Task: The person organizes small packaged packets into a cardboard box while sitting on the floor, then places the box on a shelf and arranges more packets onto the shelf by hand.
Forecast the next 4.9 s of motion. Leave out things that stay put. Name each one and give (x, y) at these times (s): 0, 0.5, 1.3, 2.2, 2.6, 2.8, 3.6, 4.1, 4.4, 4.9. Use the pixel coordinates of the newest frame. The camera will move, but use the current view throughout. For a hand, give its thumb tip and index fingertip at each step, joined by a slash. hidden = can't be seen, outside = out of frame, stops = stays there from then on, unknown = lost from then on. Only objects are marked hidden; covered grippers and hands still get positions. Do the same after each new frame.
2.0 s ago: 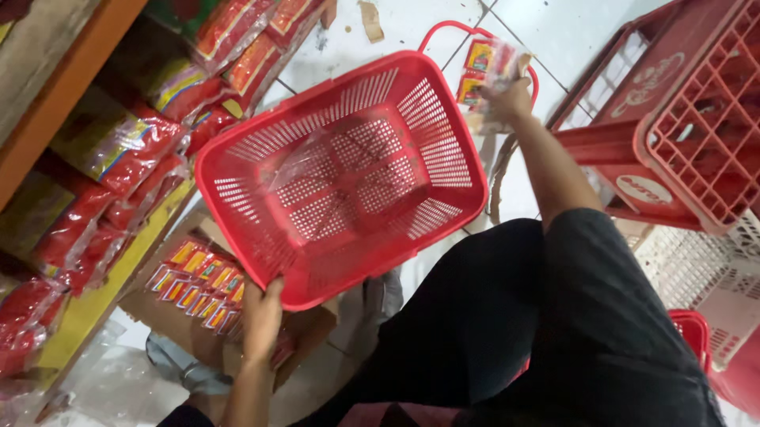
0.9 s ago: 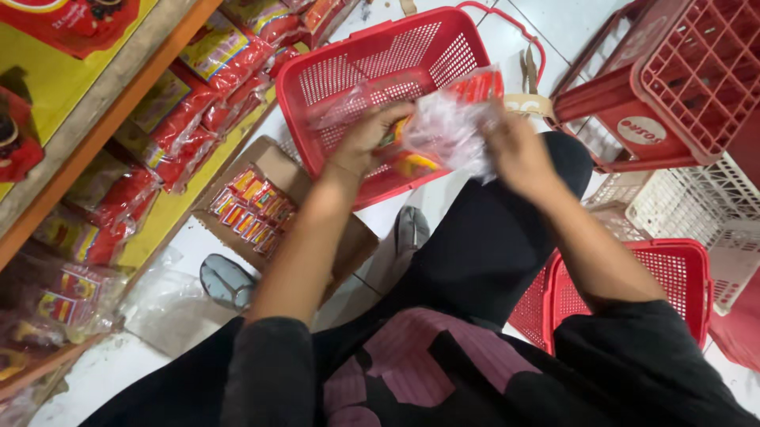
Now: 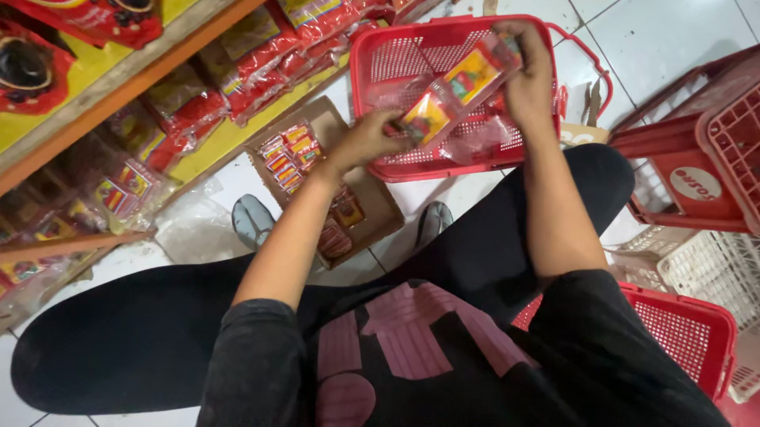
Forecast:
strip of red and yellow packets: (457, 90) (433, 143) (428, 149) (425, 151) (424, 164) (428, 161) (432, 134) (450, 85) (432, 93) (450, 130)
left hand: (416, 146)/(414, 121) (427, 157)/(416, 136) (419, 166)/(413, 152) (424, 167)/(426, 172) (419, 174)/(407, 168) (422, 162)/(414, 153) (425, 146)/(417, 133) (473, 91)/(472, 78) (399, 79)/(411, 77) (444, 137)/(436, 97)
right hand: (494, 52)/(492, 34) (435, 143)/(423, 129) (437, 163)/(432, 155) (428, 123)/(420, 91) (429, 153)/(423, 144) (430, 149)/(429, 142) (450, 139)/(443, 137) (441, 71)/(442, 63) (451, 111)/(444, 104) (440, 124)/(446, 115)

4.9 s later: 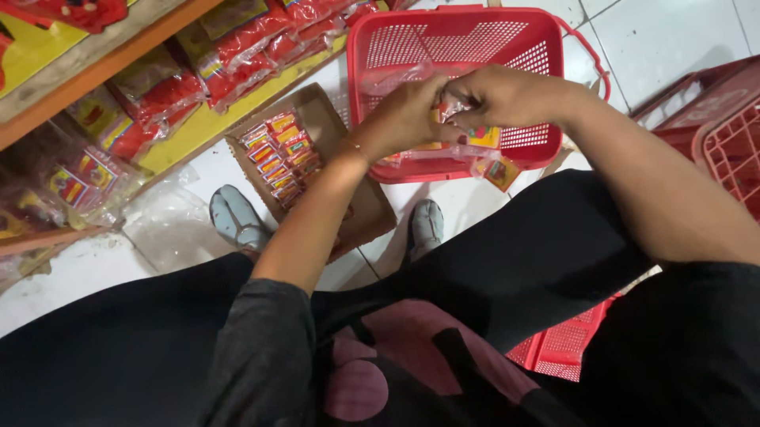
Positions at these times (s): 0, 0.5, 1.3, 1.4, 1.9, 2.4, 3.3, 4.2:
strip of red and yellow packets: (465, 133) (445, 132) (454, 128) (409, 120) (438, 77) (472, 131) (435, 131) (327, 183)
left hand: (459, 140)/(452, 96) (443, 116)/(441, 116) (448, 137)/(439, 125) (425, 116)/(417, 114) (426, 72)/(447, 76) (473, 149)/(469, 98) (436, 137)/(436, 119) (310, 115)/(261, 94)
right hand: (456, 126)/(461, 115) (450, 114)/(448, 120) (483, 127)/(482, 119) (505, 97)/(504, 97) (474, 117)/(453, 96) (471, 138)/(484, 126) (454, 133)/(452, 130) (368, 176)/(357, 164)

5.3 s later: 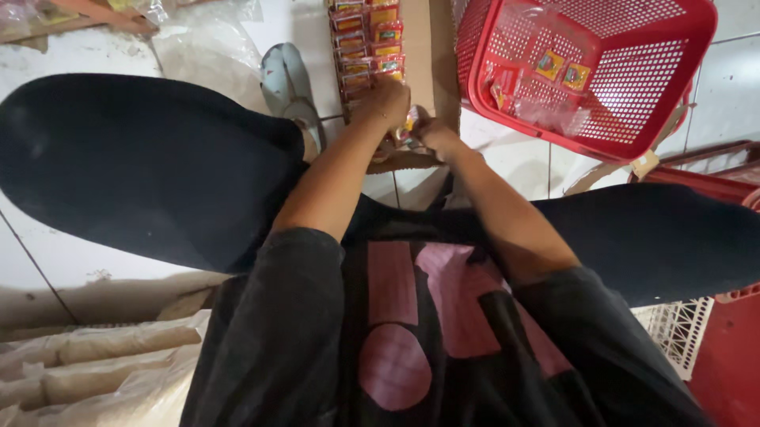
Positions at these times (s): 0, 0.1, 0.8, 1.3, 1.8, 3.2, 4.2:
strip of red and yellow packets: (406, 126) (408, 128) (406, 128) (397, 143) stops
pair of red and yellow packets: (503, 85) (503, 85) (503, 85) (489, 96) (579, 40) (402, 124) hidden
left hand: (396, 108)/(394, 100) (399, 121)/(394, 119) (403, 141)/(411, 125) (384, 146)/(387, 134) (521, 50)/(521, 29) (391, 130)/(392, 126) (405, 131)/(405, 129)
right hand: (413, 132)/(409, 119) (403, 133)/(400, 116) (417, 157)/(415, 139) (488, 109)/(493, 100) (580, 59)/(581, 72) (396, 141)/(407, 113) (563, 44)/(560, 46)

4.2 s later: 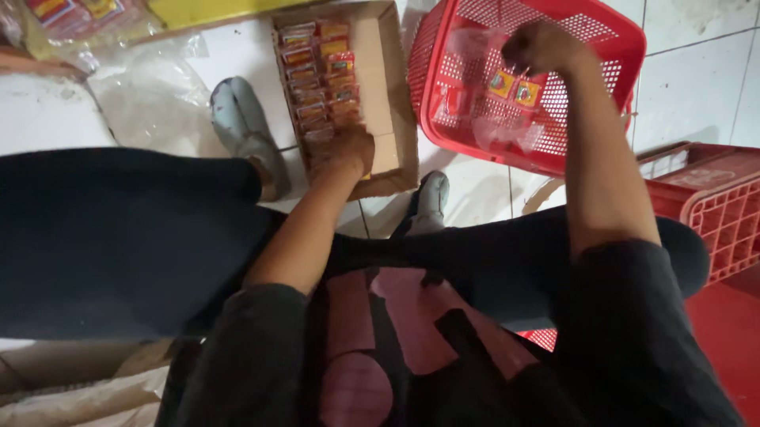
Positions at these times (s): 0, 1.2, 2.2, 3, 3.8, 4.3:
pair of red and yellow packets: (449, 102) (469, 100) (367, 35) (368, 29) (371, 34) (373, 37)
pair of red and yellow packets: hidden hidden hidden hidden (456, 65) (451, 88)
left hand: (364, 145)/(364, 142) (456, 77)/(479, 84) (366, 89)/(363, 64) (359, 85)/(360, 57) (378, 56)/(378, 16) (390, 61)/(375, 16)
right hand: (511, 58)/(507, 59) (490, 92)/(496, 66) (368, 24)/(377, 8) (372, 52)/(381, 11) (452, 63)/(456, 46) (448, 94)/(447, 78)

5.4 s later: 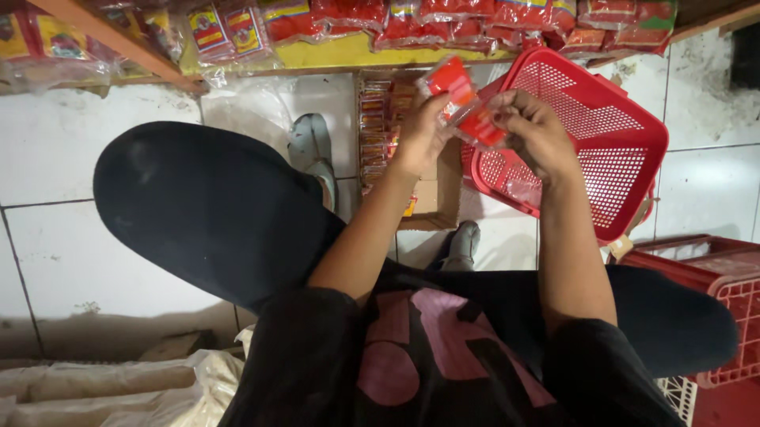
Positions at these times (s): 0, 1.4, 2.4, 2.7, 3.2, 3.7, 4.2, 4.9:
red plastic shopping basket: (568, 145) (568, 145) (568, 145) (568, 145) (568, 145) (568, 145) (593, 135) (570, 144)
pair of red and yellow packets: (463, 102) (419, 107) (425, 114) stops
pair of red and yellow packets: (551, 159) (551, 159) (541, 164) (535, 162) (514, 144) (467, 134) (465, 133) (430, 125)
left hand: (447, 87)/(458, 75) (420, 168)/(420, 143) (428, 174)/(431, 144) (445, 152)/(431, 122) (481, 121)/(505, 138) (459, 124)/(464, 123) (409, 157)/(407, 140) (423, 164)/(418, 148)
right hand: (501, 119)/(495, 104) (426, 104)/(428, 97) (538, 166)/(548, 153) (535, 168)/(544, 164) (525, 148)/(532, 132) (477, 129)/(474, 127) (469, 139)/(474, 135) (436, 129)/(435, 117)

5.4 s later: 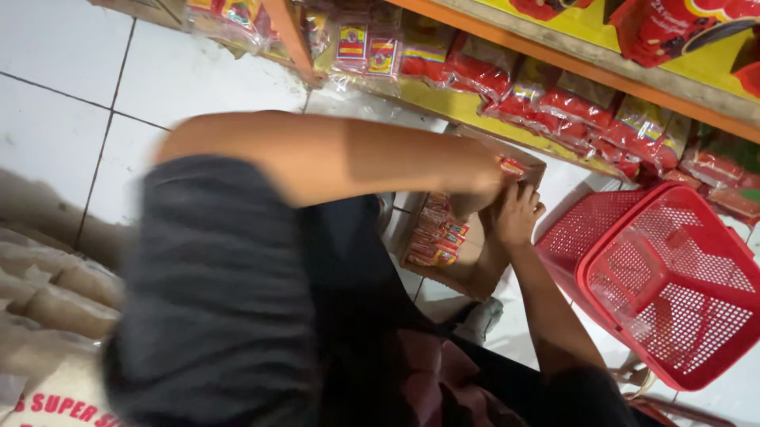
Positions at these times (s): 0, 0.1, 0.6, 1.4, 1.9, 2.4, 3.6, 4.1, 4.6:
red plastic shopping basket: (659, 282) (659, 282) (659, 282) (659, 282) (659, 282) (659, 282) (659, 282) (708, 278) (704, 288)
clear pack of red and yellow packets: (228, 14) (228, 14) (228, 14) (212, 11) (252, 140) hidden (234, 143) hidden hidden
left hand: (507, 231)/(492, 219) (461, 227)/(442, 214) (215, 30)/(207, 43) (208, 54)/(199, 46) (257, 149)/(245, 147) (312, 21)/(297, 4) (264, 118)/(228, 107) (276, 124)/(249, 114) (381, 91)/(402, 41)
right hand: (495, 205)/(513, 181) (492, 207)/(513, 182) (523, 205)/(567, 190) (520, 207)/(565, 191) (520, 213)/(561, 196) (520, 204)/(565, 192) (509, 204)/(534, 183) (585, 245)/(604, 245) (614, 235)/(621, 221)

